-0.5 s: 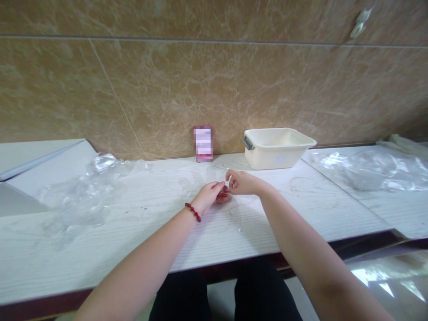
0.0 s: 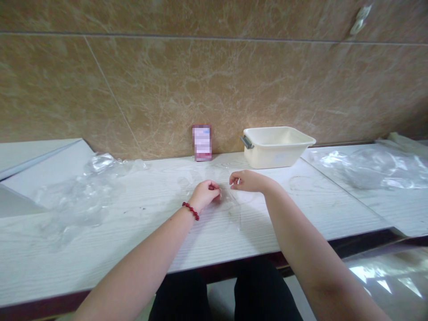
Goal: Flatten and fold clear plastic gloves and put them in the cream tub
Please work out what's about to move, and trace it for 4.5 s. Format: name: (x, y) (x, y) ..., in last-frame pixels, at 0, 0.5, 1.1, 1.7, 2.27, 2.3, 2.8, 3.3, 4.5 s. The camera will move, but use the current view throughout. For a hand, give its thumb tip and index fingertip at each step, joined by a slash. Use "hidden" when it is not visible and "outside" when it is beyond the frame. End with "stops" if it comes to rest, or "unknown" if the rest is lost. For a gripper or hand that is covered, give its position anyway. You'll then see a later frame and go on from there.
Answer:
clear plastic glove: (219, 196) (219, 197) (220, 197) (219, 197) (219, 193) (218, 193) (215, 196) (208, 195) (210, 195)
left hand: (220, 192)/(220, 190) (218, 194)/(220, 191) (216, 196)/(220, 190) (209, 195)/(212, 190) (232, 215)/(234, 198) (230, 214)/(233, 199) (206, 203)/(204, 194) (173, 180)/(169, 180) (191, 184)/(186, 167)
right hand: (233, 188)/(232, 186) (237, 202)/(229, 192) (237, 204)/(229, 191) (239, 207)/(230, 192) (238, 207)/(229, 191) (238, 207)/(229, 191) (239, 206)/(230, 192) (239, 206)/(230, 192) (232, 195)/(229, 187)

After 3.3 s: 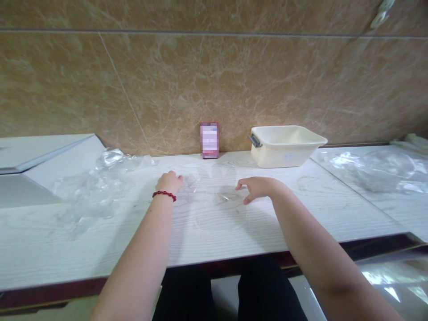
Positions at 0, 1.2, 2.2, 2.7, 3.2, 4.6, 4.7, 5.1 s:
left hand: (181, 176)/(176, 176) (199, 181)/(194, 164) (202, 179)/(204, 170) (200, 188)/(201, 181) (200, 190)/(200, 181) (197, 184)/(198, 174) (197, 183)/(198, 176) (196, 178)/(198, 174)
right hand: (246, 205)/(237, 190) (240, 193)/(237, 185) (215, 180)/(213, 179) (220, 185)/(216, 185) (220, 182)/(219, 183) (225, 171)/(224, 169) (230, 168)/(228, 166) (235, 166)/(231, 166)

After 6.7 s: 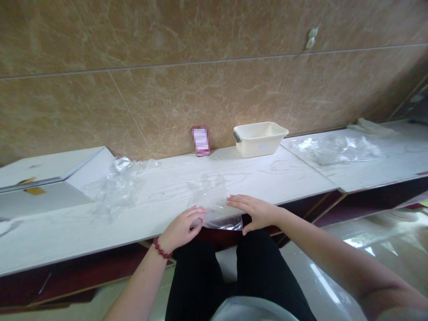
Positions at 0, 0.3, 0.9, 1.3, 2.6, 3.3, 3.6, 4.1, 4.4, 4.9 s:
clear plastic glove: (214, 203) (212, 210) (210, 201) (210, 196) (206, 192) (209, 190) (210, 190) (211, 190) (215, 190) (216, 189)
left hand: (201, 224)/(206, 225) (202, 236)/(206, 233) (197, 213)/(204, 210) (197, 196)/(197, 198) (190, 191)/(185, 189) (195, 199)/(191, 194) (195, 199)/(192, 195) (194, 200)/(192, 197) (203, 195)/(202, 189) (215, 199)/(213, 189)
right hand: (245, 234)/(227, 204) (230, 225)/(217, 217) (227, 208)/(223, 210) (224, 189)/(225, 190) (222, 181)/(223, 177) (223, 178)/(223, 175) (225, 175)/(227, 173) (229, 191)/(231, 187) (231, 171)/(231, 172) (226, 172)/(227, 171)

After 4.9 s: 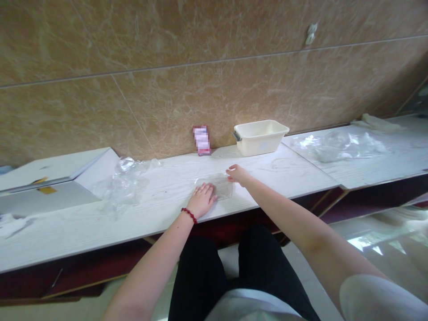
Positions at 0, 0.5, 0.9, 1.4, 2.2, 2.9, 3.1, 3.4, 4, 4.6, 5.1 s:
clear plastic glove: (217, 187) (217, 184) (217, 183) (215, 182) (216, 183) (218, 184) (219, 184) (221, 185) (221, 184) (208, 166) (208, 171)
left hand: (216, 197)/(214, 187) (218, 194)/(216, 184) (219, 194)/(217, 184) (219, 195)/(218, 185) (216, 186)/(215, 178) unknown
right hand: (226, 171)/(228, 169) (230, 179)/(227, 171) (230, 179)/(226, 174) (223, 177)/(220, 172) (219, 185)/(218, 177) (231, 187)/(232, 173) (233, 192)/(230, 183) (231, 196)/(232, 195) (228, 187)/(226, 186) (225, 146)/(213, 159) (215, 166)/(211, 166)

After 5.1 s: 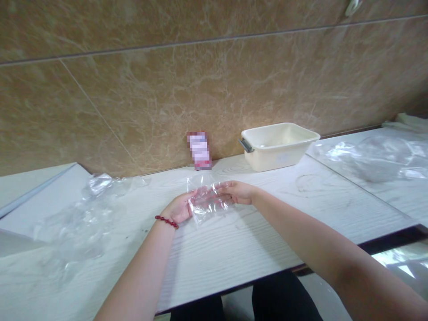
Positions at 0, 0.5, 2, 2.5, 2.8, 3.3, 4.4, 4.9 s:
left hand: (199, 191)/(207, 189) (199, 197)/(205, 186) (198, 194)/(199, 187) (189, 185)/(193, 191) (196, 189)/(195, 182) (200, 194)/(203, 189) (210, 201)/(207, 184) (211, 201)/(214, 187)
right hand: (219, 192)/(212, 190) (219, 189)/(212, 187) (220, 184)/(221, 185) (220, 185)/(224, 184) (223, 187)/(225, 185) (222, 185)/(224, 185) (214, 201)/(211, 189) (218, 195)/(212, 188)

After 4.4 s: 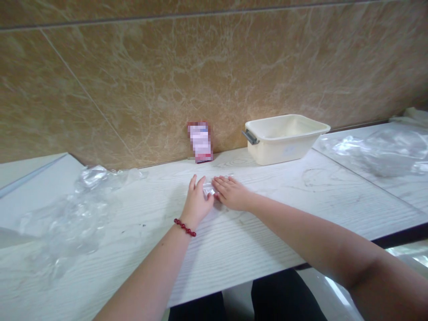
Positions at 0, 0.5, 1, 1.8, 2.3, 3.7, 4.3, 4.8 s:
left hand: (212, 194)/(209, 177) (213, 195)/(216, 180) (217, 194)/(216, 183) (215, 199)/(206, 183) (211, 192)/(205, 183) (205, 194)/(203, 194) (216, 189)/(210, 179) (205, 179)/(205, 178)
right hand: (216, 194)/(212, 182) (221, 189)/(213, 181) (219, 192)/(214, 180) (219, 189)/(220, 176) (223, 185)/(229, 172) (226, 178)/(224, 175) (221, 180)/(219, 180) (223, 174)/(223, 175)

